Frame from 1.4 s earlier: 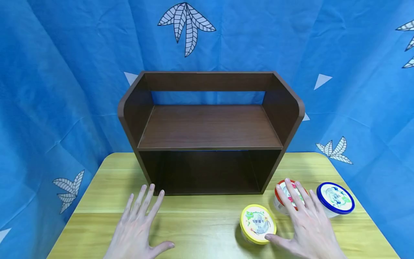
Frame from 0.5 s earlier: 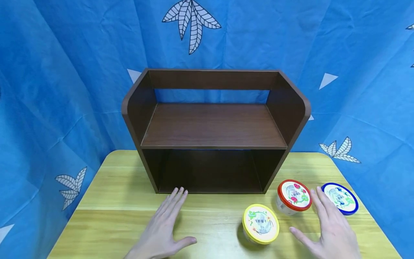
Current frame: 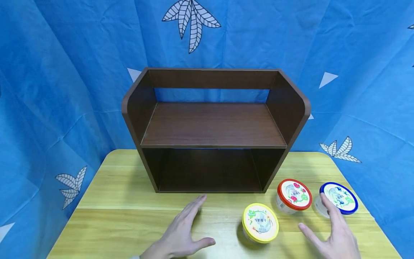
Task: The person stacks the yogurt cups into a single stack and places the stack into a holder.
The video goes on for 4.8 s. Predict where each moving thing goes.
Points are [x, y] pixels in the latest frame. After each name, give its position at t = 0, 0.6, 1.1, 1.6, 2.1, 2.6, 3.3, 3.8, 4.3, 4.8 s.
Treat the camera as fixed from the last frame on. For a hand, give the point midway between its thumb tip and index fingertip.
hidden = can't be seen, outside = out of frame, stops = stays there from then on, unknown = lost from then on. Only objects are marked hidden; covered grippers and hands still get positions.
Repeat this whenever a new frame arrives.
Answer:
left hand: [212, 215] [229, 215] [240, 215] [249, 218] [254, 221] stops
right hand: [310, 206] [310, 206] [308, 205] [306, 203] [304, 201] [302, 200] stops

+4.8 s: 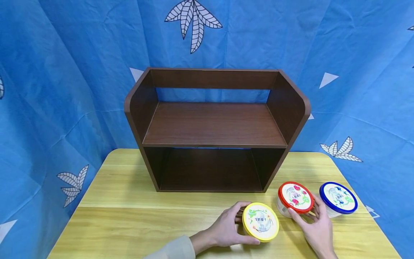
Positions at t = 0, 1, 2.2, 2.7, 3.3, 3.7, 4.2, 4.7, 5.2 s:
yogurt cup with red lid: [295, 199] [301, 200] [294, 203] [285, 206] [278, 209] [274, 210] [272, 211] stops
right hand: [299, 200] [307, 201] [302, 203] [294, 206] [286, 209] [283, 209] [281, 210] stops

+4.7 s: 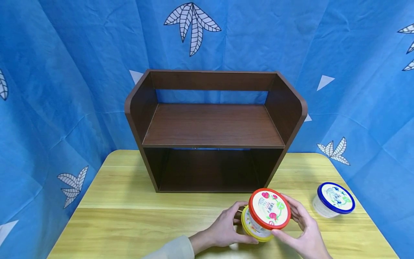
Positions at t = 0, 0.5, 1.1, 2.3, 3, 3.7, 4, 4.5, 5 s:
right hand: [276, 209] [277, 209] [276, 209] [311, 210] [342, 209] [362, 208] [361, 209] [353, 206] [345, 202]

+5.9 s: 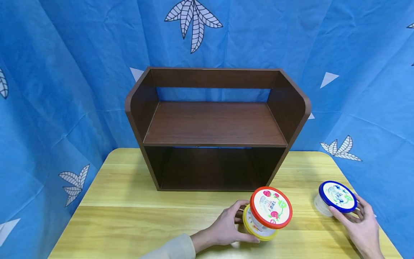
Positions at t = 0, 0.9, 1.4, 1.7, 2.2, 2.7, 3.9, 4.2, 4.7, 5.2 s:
yogurt cup with blue lid: [336, 199] [336, 199] [337, 200] [338, 201] [336, 198] [334, 194] [330, 188] [328, 185] [324, 185] [318, 183]
right hand: [344, 199] [344, 199] [345, 200] [346, 201] [343, 198] [341, 195] [339, 189] [337, 188] [334, 187] [327, 185]

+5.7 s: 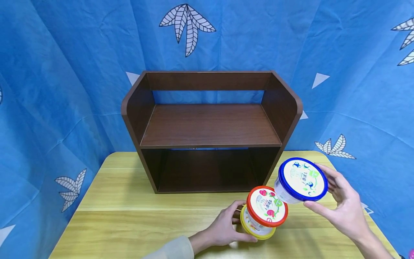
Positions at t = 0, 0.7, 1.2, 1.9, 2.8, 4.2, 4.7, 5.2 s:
yogurt cup with blue lid: [301, 182] [289, 187] [282, 190] [278, 191] stops
right hand: [311, 182] [299, 186] [292, 188] [288, 188] [291, 187] [312, 135] [306, 114] [304, 105]

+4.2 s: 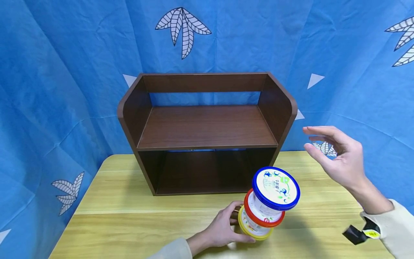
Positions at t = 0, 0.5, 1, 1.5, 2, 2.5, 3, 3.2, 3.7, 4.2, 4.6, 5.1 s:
yogurt cup with yellow lid: [255, 226] [255, 227] [254, 227] [255, 226] [255, 227] [253, 226] [247, 224] [244, 223] [235, 222] [228, 217] [221, 211] [214, 201]
yogurt cup with red lid: [263, 212] [262, 212] [261, 213] [263, 213] [264, 213] [262, 210] [253, 207] [249, 207] [239, 204] [232, 199] [225, 191] [217, 178]
yogurt cup with blue lid: [274, 192] [274, 192] [274, 192] [274, 192] [275, 192] [273, 190] [262, 185] [258, 184] [247, 179] [238, 173] [230, 163] [222, 146]
left hand: [252, 219] [252, 219] [251, 219] [252, 220] [253, 219] [251, 218] [244, 215] [241, 215] [233, 213] [224, 209] [218, 203] [210, 192]
right hand: [307, 136] [301, 116] [299, 106] [293, 108] unknown

